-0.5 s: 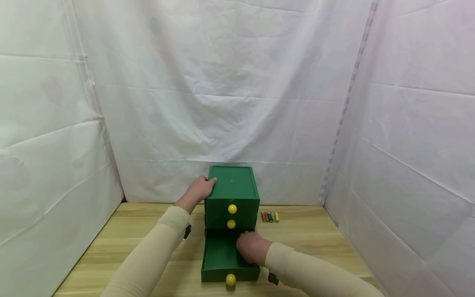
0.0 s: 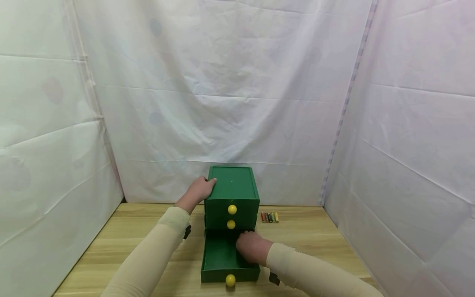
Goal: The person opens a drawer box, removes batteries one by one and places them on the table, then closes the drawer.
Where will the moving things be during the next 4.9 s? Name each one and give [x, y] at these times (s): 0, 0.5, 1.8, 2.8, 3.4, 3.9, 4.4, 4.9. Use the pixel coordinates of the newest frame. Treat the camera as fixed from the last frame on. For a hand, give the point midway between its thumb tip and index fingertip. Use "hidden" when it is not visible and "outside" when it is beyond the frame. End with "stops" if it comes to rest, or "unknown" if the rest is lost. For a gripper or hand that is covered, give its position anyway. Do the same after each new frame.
blue battery: hidden hidden [240, 243] [248, 237] [262, 227] [273, 219] [277, 216] [278, 213]
right hand: [246, 254] [244, 254] [239, 253] [247, 240] [261, 232] [270, 223] [275, 218] [275, 216]

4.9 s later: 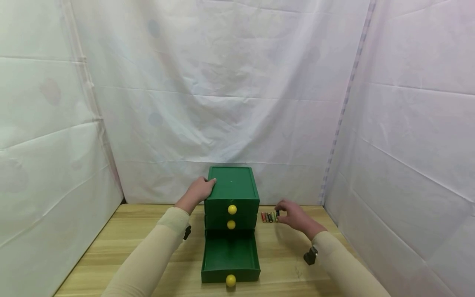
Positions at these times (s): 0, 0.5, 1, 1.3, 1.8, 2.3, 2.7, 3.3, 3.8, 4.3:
blue battery: [278, 213] [279, 210] [280, 208] [280, 207] [281, 205] [284, 206] [282, 209] [280, 213] stops
right hand: [275, 216] [276, 213] [278, 212] [278, 211] [280, 209] [283, 209] [281, 213] [279, 220] stops

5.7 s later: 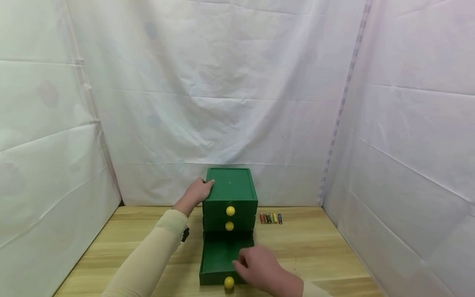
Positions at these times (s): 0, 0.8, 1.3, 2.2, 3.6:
green drawer with yellow knob: [228, 261] [228, 259] [228, 257] [227, 251] [226, 241]
right hand: [236, 271] [229, 296] [229, 290] [228, 279] [228, 259]

